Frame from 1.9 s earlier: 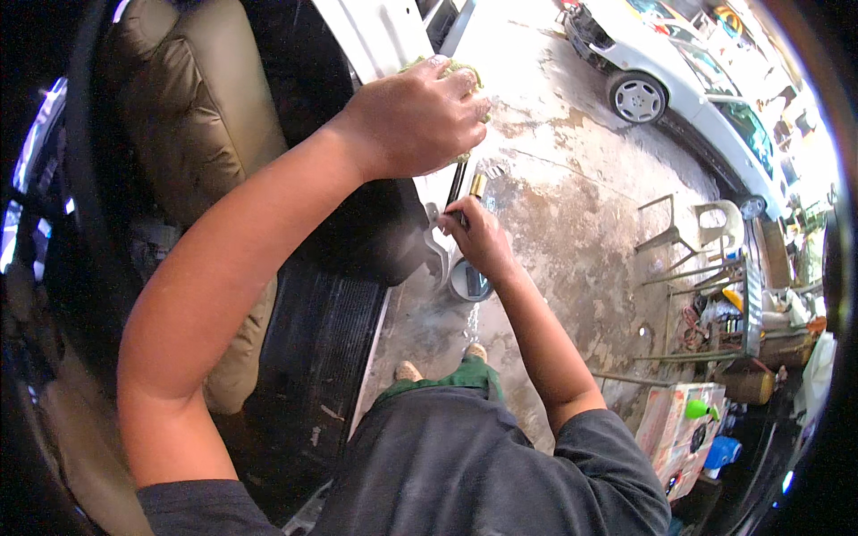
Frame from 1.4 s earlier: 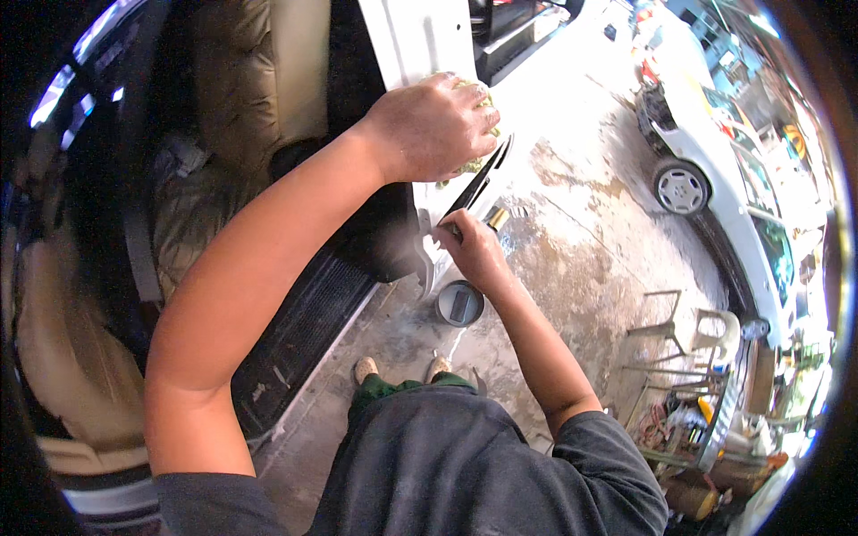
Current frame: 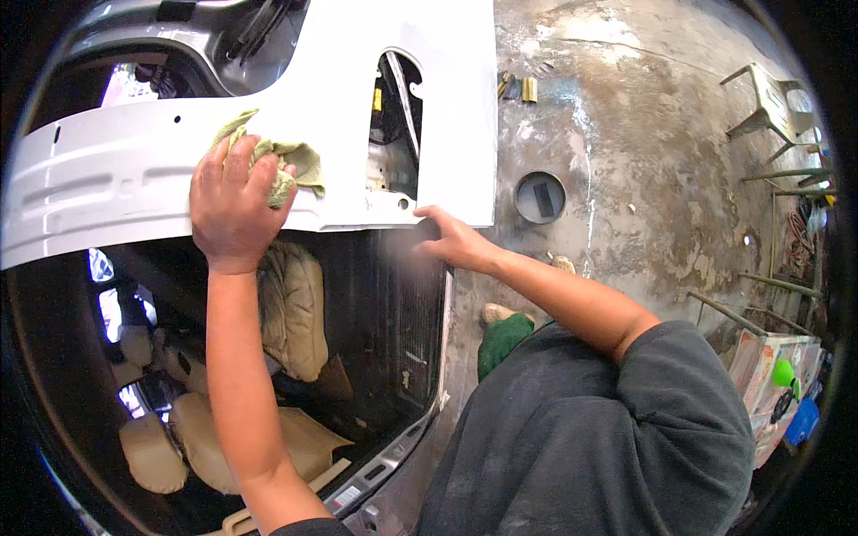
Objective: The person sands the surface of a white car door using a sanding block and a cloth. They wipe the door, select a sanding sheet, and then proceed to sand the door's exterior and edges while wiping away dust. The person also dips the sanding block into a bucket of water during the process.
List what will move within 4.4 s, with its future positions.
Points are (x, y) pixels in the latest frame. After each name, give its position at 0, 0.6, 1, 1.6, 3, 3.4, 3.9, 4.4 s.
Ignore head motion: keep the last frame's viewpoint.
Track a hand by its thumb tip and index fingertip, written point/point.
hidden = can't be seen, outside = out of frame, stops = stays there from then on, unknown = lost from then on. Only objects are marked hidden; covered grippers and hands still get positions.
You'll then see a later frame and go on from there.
light green cloth: (279, 163) (293, 167) (296, 168) (294, 167) (298, 163) (300, 168) (298, 172) (337, 204)
dark sandpaper sheet: (426, 230) (379, 213) (371, 220) hidden hidden hidden hidden (378, 214)
left hand: (283, 168)/(267, 160) (298, 182)/(286, 167) (297, 179)/(286, 163) (294, 175)/(282, 158) (296, 174)/(288, 157) (299, 174)/(287, 158) (300, 178)/(286, 162) (326, 218)/(352, 200)
right hand: (416, 246)/(420, 217) (374, 233)/(381, 204) (371, 233)/(368, 212) (375, 229)/(367, 216) (389, 224)/(393, 205) (400, 226)/(402, 208) (402, 229)/(400, 215) (376, 227)/(379, 208)

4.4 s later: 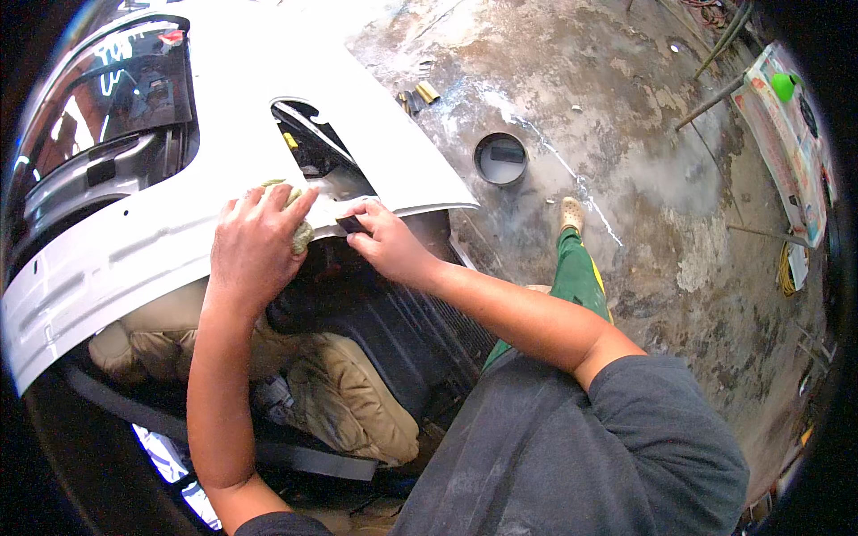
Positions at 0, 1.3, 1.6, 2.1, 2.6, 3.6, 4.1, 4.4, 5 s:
light green cloth: (295, 217) (465, 270) (465, 276) (507, 312) (514, 311) (523, 308) (527, 304) (525, 302) (518, 293)
dark sandpaper sheet: (351, 225) (396, 185) (328, 212) (352, 217) (383, 214) (380, 204) (408, 197) (402, 197) (374, 201)
left hand: (295, 240)/(305, 203) (479, 262)/(473, 261) (478, 270)/(474, 271) (515, 299)/(512, 302) (522, 300)/(520, 303) (529, 297)/(526, 300) (531, 292)/(528, 297) (528, 291)/(526, 296) (525, 279)/(520, 284)
right hand: (356, 236)/(349, 221) (396, 191)/(404, 177) (322, 222)/(319, 203) (340, 220)/(339, 211) (374, 216)/(371, 207) (368, 209)/(370, 198) (403, 202)/(399, 192) (396, 203)/(392, 193) (370, 211)/(368, 201)

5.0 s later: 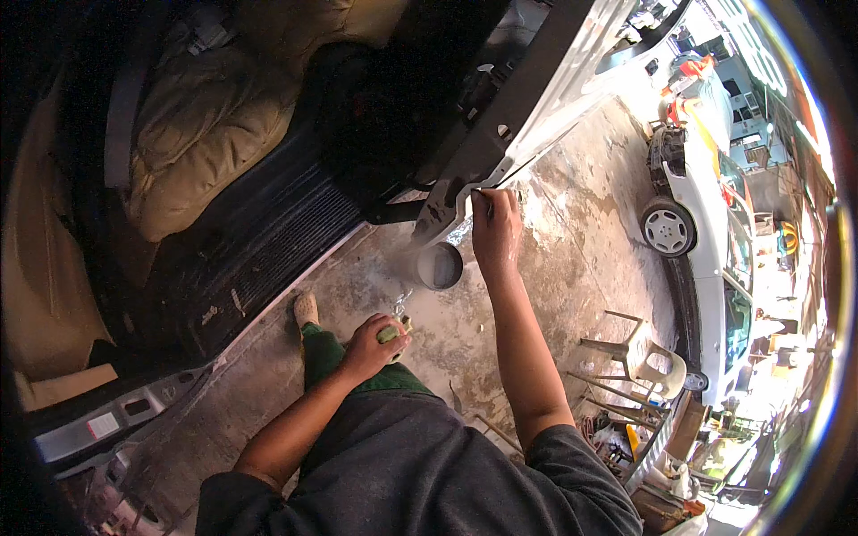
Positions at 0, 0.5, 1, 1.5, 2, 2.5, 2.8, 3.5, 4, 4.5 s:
light green cloth: (391, 334) (587, 141) (547, 144) (532, 114) (522, 135) (522, 134) (527, 137) (518, 144) stops
dark sandpaper sheet: (485, 205) (477, 199) (475, 228) (472, 252) hidden hidden hidden hidden hidden hidden
left hand: (409, 339)/(399, 333) (568, 166)/(575, 156) (522, 163)/(521, 157) (513, 105)/(549, 122) (508, 122)/(538, 140) (507, 113)/(530, 139) (516, 111)/(532, 143) (505, 128)/(521, 159) stops
right hand: (475, 199)/(485, 198) (470, 195)/(480, 196) (462, 209)/(470, 210) (461, 246)/(475, 243) (464, 208)/(498, 199) (466, 184)/(490, 176) (473, 180)/(498, 174) (445, 193)/(465, 189) (445, 211)/(455, 206) (434, 225)/(452, 220)

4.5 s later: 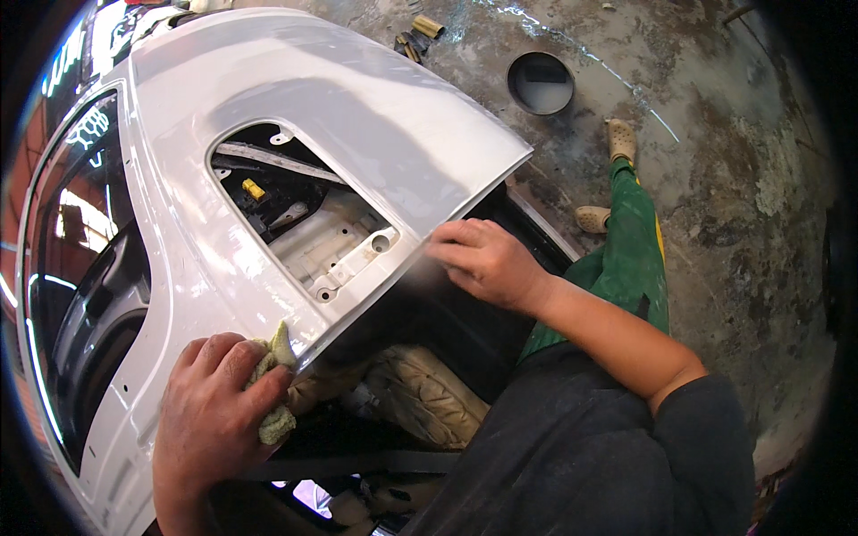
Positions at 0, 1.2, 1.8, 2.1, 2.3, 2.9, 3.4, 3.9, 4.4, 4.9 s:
light green cloth: (275, 386) (275, 390) (277, 386) (278, 387) (275, 382) (275, 382) (275, 385) (310, 395) (493, 252) (473, 259)
dark sandpaper sheet: hidden hidden hidden hidden hidden hidden hidden hidden (620, 161) (641, 124)
left hand: (277, 414)/(282, 379) (288, 404)/(287, 373) (296, 420)/(282, 376) (291, 421)/(280, 382) (280, 421)/(281, 379) (282, 422)/(285, 382) (279, 419)/(283, 383) (323, 427)/(331, 388) (481, 240)/(482, 242) (456, 266)/(449, 263)
right hand: (453, 264)/(436, 249) (452, 267)/(438, 249) (424, 295)/(409, 282) (475, 239)/(464, 225) (498, 208)/(492, 194) (490, 216)/(485, 202) (498, 207)/(492, 193) (483, 272)/(476, 252) (608, 143)/(600, 137) (625, 107)/(622, 110)

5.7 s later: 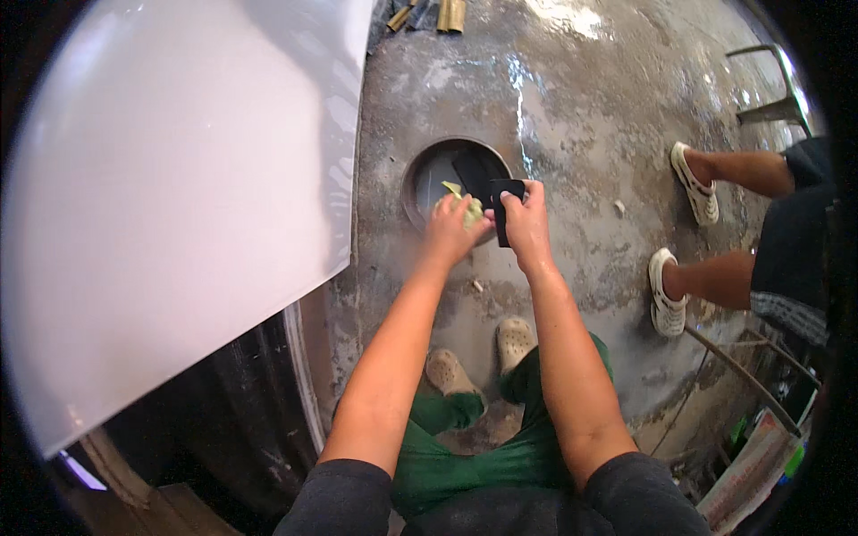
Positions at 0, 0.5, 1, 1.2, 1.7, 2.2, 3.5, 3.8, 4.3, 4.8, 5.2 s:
light green cloth: (465, 205) (457, 229) (457, 275) (463, 277) (458, 270) stops
dark sandpaper sheet: (505, 209) (451, 194) (464, 233) (448, 234) (76, 383) (255, 335) (91, 371) (147, 353) hidden (367, 268) (468, 235)
left hand: (487, 224)/(467, 203) (482, 251)/(476, 247) (482, 302)/(479, 288) (459, 286)/(455, 270) (406, 274)/(397, 257) (401, 274)/(397, 257) (403, 262)/(399, 247) (406, 268)/(402, 253) (402, 271)/(397, 255) (396, 277)/(391, 263) (382, 251)/(379, 240)
right hand: (505, 197)/(505, 192) (460, 199)/(458, 192) (475, 242)/(473, 236) (444, 226)/(445, 216) (69, 380)/(63, 369) (231, 303)/(226, 323) (72, 338)/(64, 339) (122, 317)/(112, 328) unknown

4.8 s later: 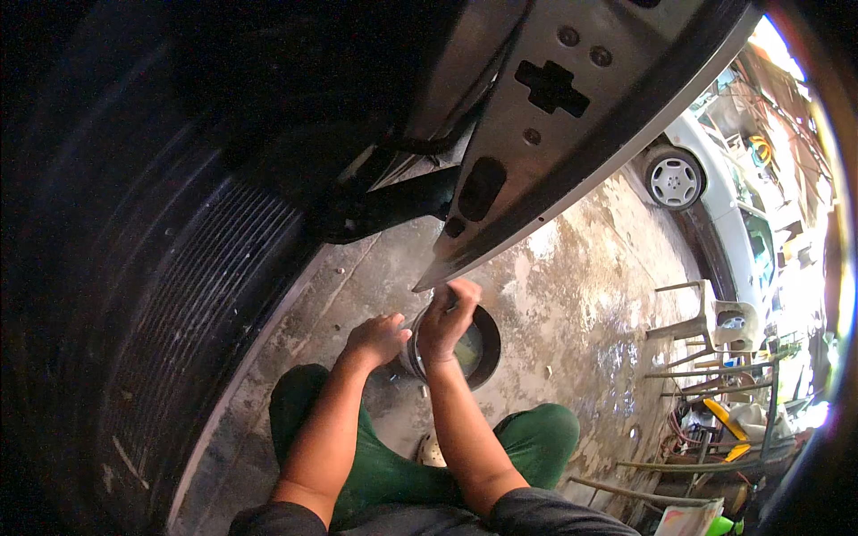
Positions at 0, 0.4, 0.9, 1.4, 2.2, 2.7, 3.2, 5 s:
dark sandpaper sheet: (450, 299) (455, 336) (480, 299) (498, 279) (449, 297) (443, 299) (448, 294) (617, 236)
left hand: (408, 334)/(399, 321) (421, 302)/(413, 293) (415, 285)/(416, 283) (416, 287)/(422, 299) (421, 287)/(426, 295) (422, 287)/(430, 292) (405, 278)/(420, 290) (419, 285)/(425, 293)
right hand: (443, 286)/(452, 287) (454, 346)/(456, 342) (470, 300)/(475, 293) (478, 268)/(487, 266) (435, 295)/(439, 290) (431, 293)/(435, 292) (440, 287)/(444, 285) (568, 210)/(581, 211)

